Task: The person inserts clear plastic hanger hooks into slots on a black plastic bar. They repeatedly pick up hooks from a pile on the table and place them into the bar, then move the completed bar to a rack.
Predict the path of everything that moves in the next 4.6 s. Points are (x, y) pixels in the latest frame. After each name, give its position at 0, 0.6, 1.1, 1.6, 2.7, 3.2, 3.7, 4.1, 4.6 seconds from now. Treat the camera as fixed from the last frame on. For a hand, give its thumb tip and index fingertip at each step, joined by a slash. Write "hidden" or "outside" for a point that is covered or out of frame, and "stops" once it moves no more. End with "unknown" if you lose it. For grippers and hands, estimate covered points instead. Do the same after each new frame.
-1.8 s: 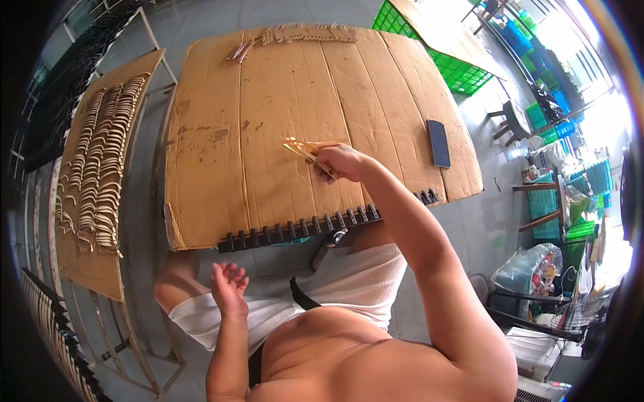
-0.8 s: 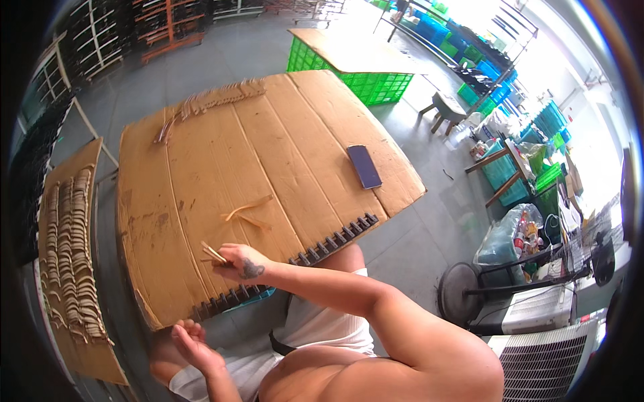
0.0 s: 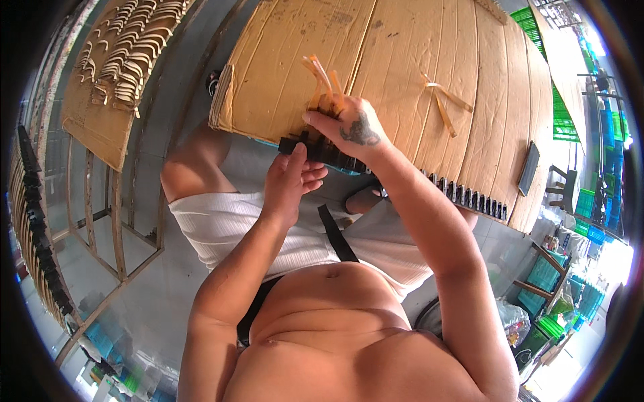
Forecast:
black plastic clip bar: (387, 175) (379, 174) (379, 171) (378, 169) (380, 171) (381, 172) (374, 168) (373, 169) (358, 172)
bunch of amber plastic hooks: (325, 88) (319, 91) (331, 93) (328, 89) (335, 95) (327, 95) (311, 98) (309, 98) (277, 92)
pair of amber plastic hooks: (446, 103) (446, 103) (446, 103) (446, 103) (446, 103) (446, 103) (446, 103) (446, 103) (436, 91)
left hand: (299, 145)/(308, 158) (297, 145)/(305, 159) (301, 147)/(311, 162) (301, 148)/(308, 165) (309, 150)/(316, 162) (309, 150)/(314, 165) (313, 153)/(321, 167) (317, 154)/(322, 167) (299, 151)/(309, 160)
right hand: (312, 118)/(320, 113) (309, 122)/(317, 117) (318, 119)/(317, 113) (314, 119)/(314, 113) (321, 121)/(320, 118) (319, 125)/(318, 118) (343, 122)/(340, 115) (328, 126)/(326, 120) (425, 107)/(433, 100)

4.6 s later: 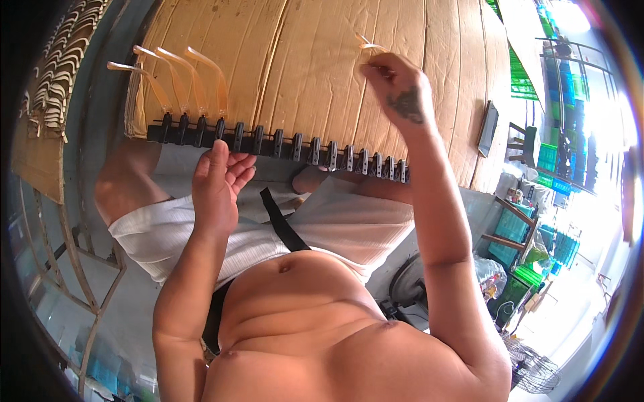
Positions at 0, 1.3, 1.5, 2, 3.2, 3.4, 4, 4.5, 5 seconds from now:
black plastic clip bar: (297, 151) (296, 151) (296, 149) (298, 150) (305, 156) (293, 150) (270, 149) (256, 169) (276, 186)
bunch of amber plastic hooks: (187, 82) (190, 79) (191, 78) (193, 75) (172, 92) (164, 93) (140, 111) (129, 143) (120, 150)
pair of amber plastic hooks: (374, 52) (265, 68) (257, 64) (245, 67) (234, 98) (219, 100) (189, 110) (182, 147) (166, 159)
small bunch of amber plastic hooks: hidden hidden hidden hidden outside outside outside outside (327, 47)
left hand: (219, 144)/(234, 150) (237, 138)/(251, 152) (237, 140)/(249, 155) (240, 140)/(248, 155) (242, 147)/(255, 160) (225, 144)/(237, 158) (205, 149)/(216, 163) (219, 173)/(229, 184) (192, 184)/(202, 192)
right hand: (361, 71)/(371, 63) (257, 96)/(260, 93) (252, 96)/(265, 100) (245, 100)/(266, 102) (260, 126)/(262, 104) (285, 165)/(286, 112) outside outside (349, 83)/(344, 48)

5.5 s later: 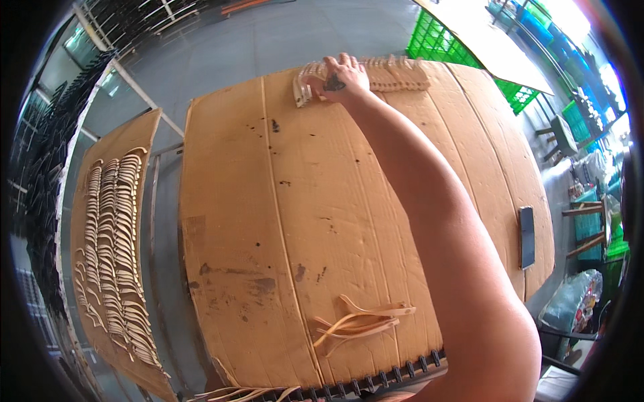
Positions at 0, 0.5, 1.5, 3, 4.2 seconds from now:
black plastic clip bar: (357, 387) (361, 384) (369, 376) (348, 368) (353, 361)
bunch of amber plastic hooks: (226, 394) (227, 396) (218, 388) (221, 375) (227, 363)
pair of amber plastic hooks: (274, 394) (281, 393) (260, 391) hidden (269, 355)
small bunch of amber plastic hooks: (360, 324) (360, 324) (360, 324) (360, 324) (338, 315)
stack of amber plastic hooks: (324, 80) (317, 77) (382, 284) stops
stack of amber plastic hooks: (399, 74) (399, 74) (399, 74) (413, 232) (419, 255)
left hand: (299, 390)/(305, 393) (300, 390)/(307, 392) (293, 393)/(298, 398) (292, 386)/(302, 389) (296, 377)/(308, 377)
right hand: (310, 79)/(332, 57) (289, 87)/(313, 66) (396, 242)/(403, 227) (383, 257)/(404, 214) (349, 329)/(355, 318)

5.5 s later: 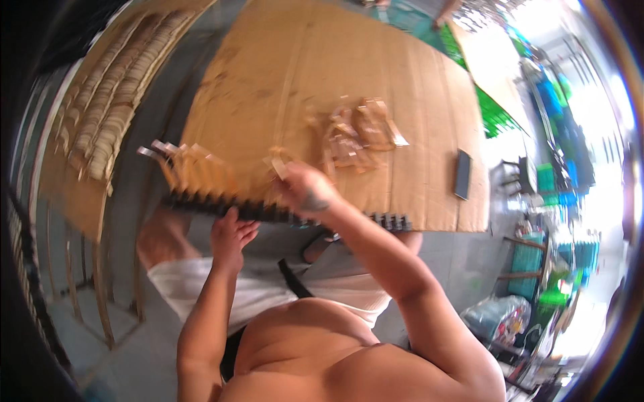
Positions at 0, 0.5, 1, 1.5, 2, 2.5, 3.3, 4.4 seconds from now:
black plastic clip bar: (282, 214) (297, 217) (290, 213) (279, 215) (273, 214) (280, 214) (279, 213) (265, 212)
pair of amber plastic hooks: (218, 176) (208, 175) (220, 173) (233, 170) (231, 168) (229, 168) (229, 170) (214, 168)
small bunch of amber plastic hooks: (279, 166) (277, 147) (282, 165) (267, 160) (261, 161) (277, 161) (264, 169) (244, 168)
left hand: (231, 208)/(239, 215) (236, 206)/(242, 208) (237, 216)/(245, 211) (251, 210)/(260, 220) (248, 210)/(259, 218) (262, 209)/(269, 221) stops
right hand: (279, 186)/(283, 181) (277, 164)/(282, 163) (279, 179)/(276, 173) (259, 189)/(273, 190) (253, 191)/(266, 189) (271, 185)/(272, 181) (263, 192)/(269, 186) (319, 154)/(336, 152)

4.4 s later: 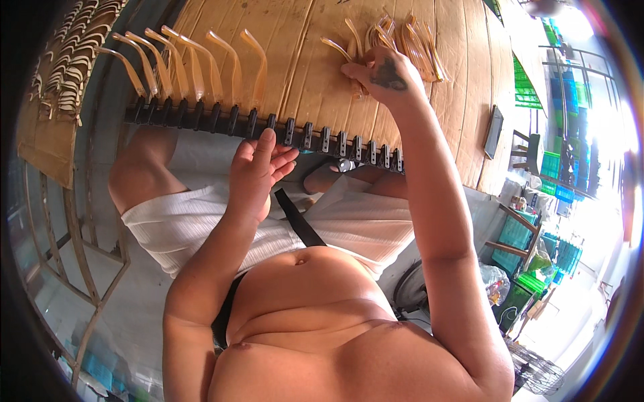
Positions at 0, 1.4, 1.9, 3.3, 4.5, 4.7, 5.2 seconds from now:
bunch of amber plastic hooks: (158, 68) (152, 63) (153, 66) (153, 68) (145, 64) (145, 65) hidden
pair of amber plastic hooks: (206, 72) (199, 66) (200, 68) (199, 69) (187, 67) (187, 68) hidden
small bunch of amber plastic hooks: (249, 72) (242, 65) (243, 68) (240, 70) (225, 66) (226, 67) (228, 70)
handful of amber plastic hooks: (354, 48) (344, 73) (302, 74) (310, 84) (329, 88) (323, 86) (317, 89)
left hand: (267, 131)/(275, 144) (260, 129)/(273, 141) (257, 129)/(270, 143) (276, 135)/(280, 148) (285, 132)/(287, 146) stops
right hand: (351, 67)/(370, 69) (307, 78)/(311, 71) (269, 100)/(275, 97) (288, 107)/(298, 107) (306, 99)/(304, 92) (297, 102)/(297, 97) (292, 106)/(293, 101)

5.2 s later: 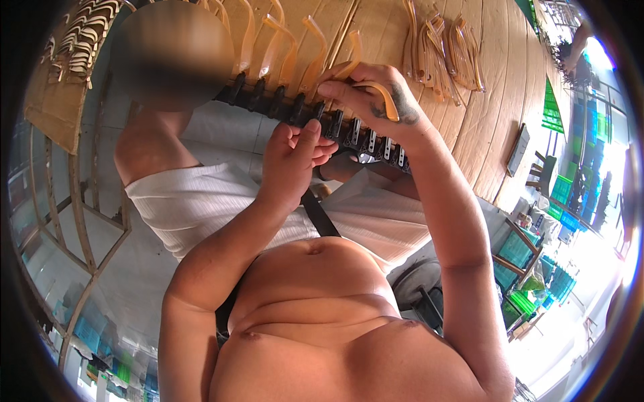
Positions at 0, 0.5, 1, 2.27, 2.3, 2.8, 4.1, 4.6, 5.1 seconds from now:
black plastic clip bar: (297, 112) (296, 110) (295, 111) (263, 100) (260, 100) (256, 96) (278, 103) stops
stack of amber plastic hooks: (431, 55) (431, 55) (431, 55) (434, 35) (433, 34) (424, 39) (422, 79) (396, 75) (365, 54)
handful of amber plastic hooks: (357, 76) (357, 74) (357, 74) (304, 57) (301, 57) (299, 52) (299, 51) (296, 50) (295, 55)
left hand: (315, 121)/(312, 135) (337, 128)/(336, 142) (334, 126)/(332, 143) (300, 113)/(305, 129) (296, 112)/(301, 128) (296, 111)/(302, 127) (310, 116)/(320, 132) (315, 116)/(319, 132) (314, 118)/(316, 139)
right hand: (328, 91)/(329, 85) (373, 78)/(369, 71) (352, 102)/(349, 95) (407, 51)/(417, 48) (405, 51)/(417, 47) (403, 51)/(420, 52) (386, 82)/(391, 76) (353, 87)/(352, 81) (340, 92)/(365, 102)

